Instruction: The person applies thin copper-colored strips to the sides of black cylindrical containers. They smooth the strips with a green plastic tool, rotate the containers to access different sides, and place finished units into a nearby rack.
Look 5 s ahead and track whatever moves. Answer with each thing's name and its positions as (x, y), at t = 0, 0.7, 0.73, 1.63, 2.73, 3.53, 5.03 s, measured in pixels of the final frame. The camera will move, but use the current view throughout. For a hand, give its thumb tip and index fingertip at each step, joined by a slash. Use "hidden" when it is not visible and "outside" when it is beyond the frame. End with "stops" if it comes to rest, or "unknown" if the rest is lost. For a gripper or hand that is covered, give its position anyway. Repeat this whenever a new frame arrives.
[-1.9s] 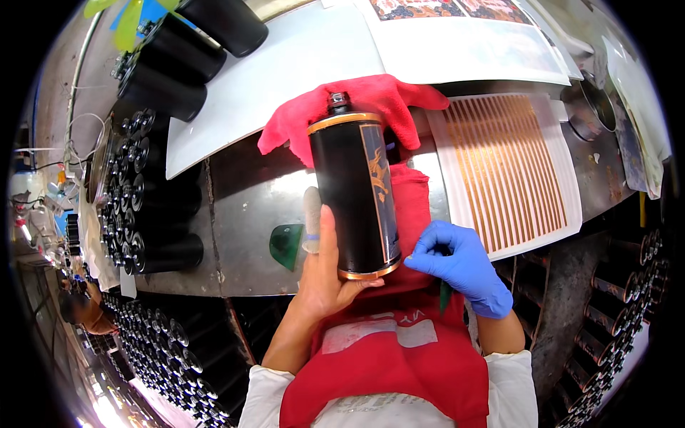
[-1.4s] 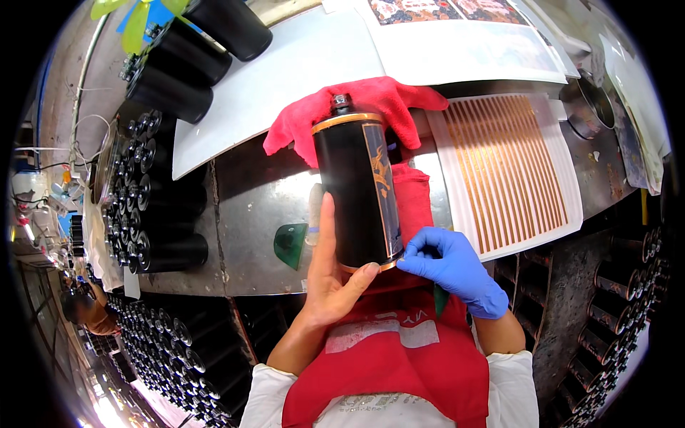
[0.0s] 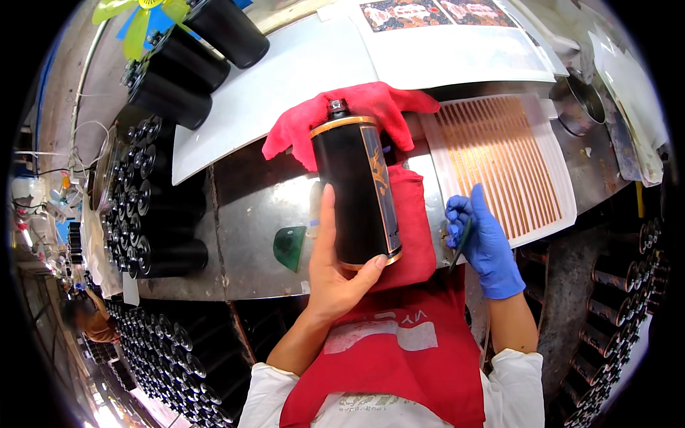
black bottle with copper bands: (356, 190) (353, 186) (350, 173) (344, 194) (344, 195) (346, 186) (393, 273)
green plastic scraper: (461, 242) (431, 276) (407, 282) (415, 266) (415, 265) (414, 250) (448, 260)
left hand: (381, 257)/(328, 186) (394, 269)/(362, 195) (396, 265)/(377, 195) (366, 267)/(315, 206) (360, 266)/(315, 206) (384, 271)/(407, 261) (307, 286)/(301, 278)
right hand: (461, 199)/(446, 210) (419, 274)/(429, 246) (404, 282)/(414, 251) (414, 260)/(422, 236) (413, 259)/(423, 236) (416, 247)/(423, 225) (410, 235)/(423, 189)

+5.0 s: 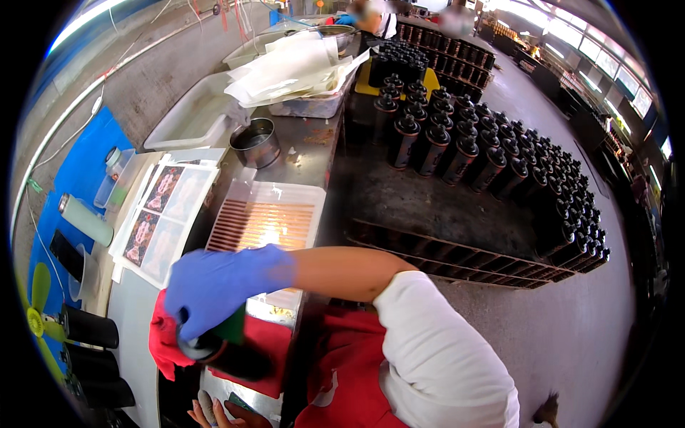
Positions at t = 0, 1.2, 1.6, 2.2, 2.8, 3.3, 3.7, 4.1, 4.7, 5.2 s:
black bottle with copper bands: (230, 355) (371, 137) (378, 130) (378, 130) (378, 130) (378, 130) hidden hidden hidden hidden
black bottle: (104, 394) (104, 394) (104, 394) (104, 394) (104, 394) (104, 394) (104, 394) (104, 394) (103, 394) (196, 324)
green plastic scraper: (230, 324) (377, 134) (416, 129) (478, 203) (527, 204) (548, 206) hidden hidden hidden hidden
left hand: (225, 402)/(214, 399) (199, 359)/(194, 354) (196, 368)/(190, 364) (188, 348)/(182, 343) (220, 313)/(213, 310) (254, 301)/(246, 295) (226, 359)/(203, 345) unknown
right hand: (191, 336)/(189, 316) (372, 116)/(380, 117) (416, 107)/(420, 105) (483, 186)/(498, 175) (536, 195)/(551, 193) (561, 201)/(569, 203) unknown

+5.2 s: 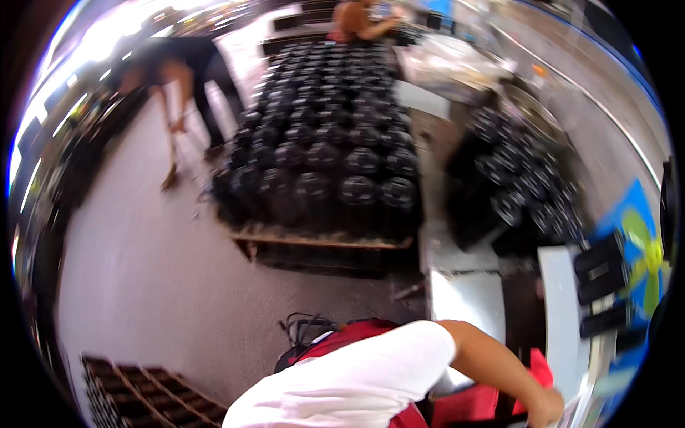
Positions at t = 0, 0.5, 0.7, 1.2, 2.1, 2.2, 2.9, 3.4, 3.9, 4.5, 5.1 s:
black bottle: (514, 412) (491, 419) (494, 411) (495, 412) (503, 417) (502, 417) (527, 415) (527, 415) (509, 420) stops
patterned decal label: hidden hidden hidden outside outside outside (497, 426) (506, 423) (504, 422) stops
left hand: outside/(540, 427) outside/(505, 403) (487, 426)/(509, 400) (486, 426)/(509, 397) (495, 426)/(521, 393) (493, 427)/(521, 393) (522, 407)/(519, 404) (534, 401)/(529, 400) (521, 400)/(534, 389) (508, 418)/(532, 404) (514, 420)/(538, 404)
right hand: outside/(531, 424) outside/(499, 425) outside unknown

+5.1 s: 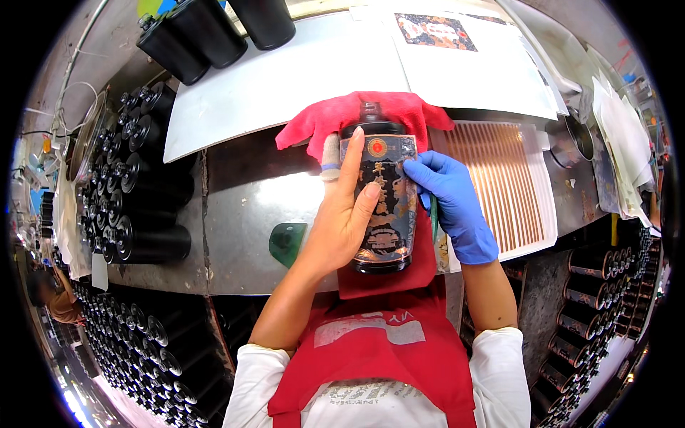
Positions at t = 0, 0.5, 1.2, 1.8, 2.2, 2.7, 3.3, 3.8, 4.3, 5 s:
black bottle: (379, 196) (381, 193) (375, 193) (379, 195) (380, 196) (372, 195) (373, 192) (373, 189) (371, 176) (371, 179)
green plastic scraper: (435, 219) (436, 235) (429, 218) (438, 203) (427, 200) (434, 218) (421, 224) (439, 213) (426, 208) (434, 243)
patterned decal label: (385, 200) (385, 199) (376, 201) (381, 203) (382, 204) (371, 201) (370, 201) (373, 197) (369, 179) (371, 184)
left hand: (376, 186)/(356, 134) (378, 189)/(348, 134) (356, 178)/(335, 148) (346, 142)/(347, 139) (356, 137)/(352, 141) (339, 173)/(325, 145) (359, 182)/(327, 141) (387, 222)/(343, 148) (420, 267)/(415, 219) (396, 290)/(406, 249)
right hand: (408, 165)/(405, 168) (407, 189)/(409, 191) (413, 151)/(393, 167) (398, 142)/(400, 171) (388, 138)/(400, 167) (399, 157)/(383, 175) (384, 158)/(375, 167) (392, 151)/(388, 176) (387, 142)/(383, 158) (399, 179)/(387, 179)

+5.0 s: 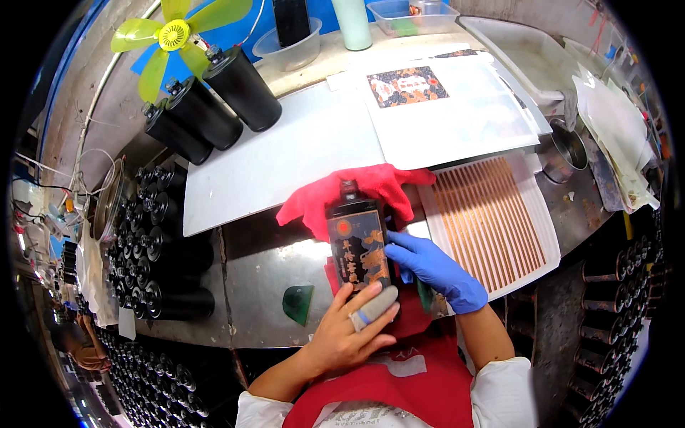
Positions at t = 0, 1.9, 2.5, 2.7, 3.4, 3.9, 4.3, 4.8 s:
black bottle: (360, 246) (363, 256) (368, 260) (370, 257) (373, 257) (364, 257) stops
green plastic scraper: (424, 294) (433, 332) (427, 300) (422, 307) (423, 307) (416, 283) (404, 282) (407, 289)
patterned decal label: (360, 250) (362, 264) (371, 265) (376, 261) (381, 262) (369, 264) (362, 267) (361, 266)
left hand: (391, 339)/(394, 304) (362, 298)/(339, 253) (379, 300)/(367, 258) (380, 300)/(368, 258) (387, 301)/(374, 256) (389, 300)/(368, 252) (385, 328)/(333, 265) (379, 313)/(335, 263)
right hand: (383, 243)/(376, 241) (393, 289)/(389, 278) (430, 295)/(429, 274) (420, 307)/(417, 287) (422, 306)/(417, 287) (410, 296)/(412, 267) (392, 306)/(395, 265) (401, 289)/(395, 263)

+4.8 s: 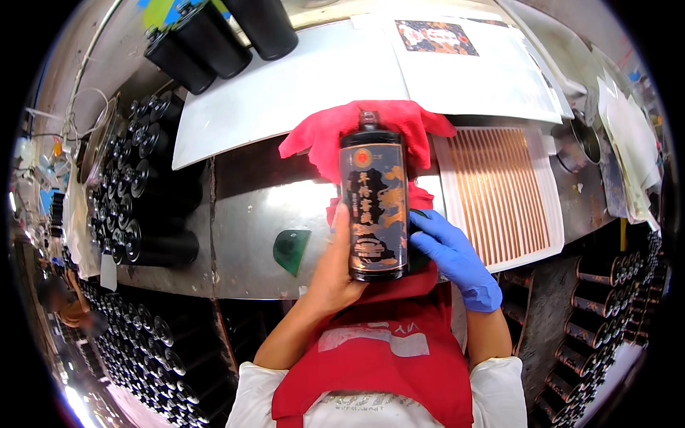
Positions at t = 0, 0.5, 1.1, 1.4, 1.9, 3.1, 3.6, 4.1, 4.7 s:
black bottle: (375, 201) (386, 201) (383, 203) (383, 203) (383, 203) (373, 204) (354, 202) stops
green plastic scraper: (417, 244) (473, 208) (371, 243) (431, 250) (440, 197) (421, 211) (406, 297) (424, 213) (443, 238)
small green plastic scraper: (290, 250) (290, 250) (296, 245) (303, 237) (324, 201) (333, 235) (306, 244) hidden hidden
patterned decal label: (375, 208) (381, 207) (376, 208) (376, 208) (376, 208) (373, 209) (350, 206) (354, 207) (354, 199)
left hand: (382, 267)/(343, 204) (370, 270)/(355, 221) (301, 252)/(283, 234) (307, 222)/(297, 206) (320, 185)/(316, 180) (322, 224)/(318, 216) (311, 244)/(292, 222) (372, 283)/(341, 226) (373, 278)/(396, 250)
right hand: (412, 242)/(406, 214) (471, 207)/(474, 178) (394, 267)/(364, 261) (422, 246)/(435, 221) (443, 180)/(447, 164) (424, 199)/(432, 178) (415, 300)/(419, 288) (424, 213)/(431, 197) (443, 236)/(449, 219)

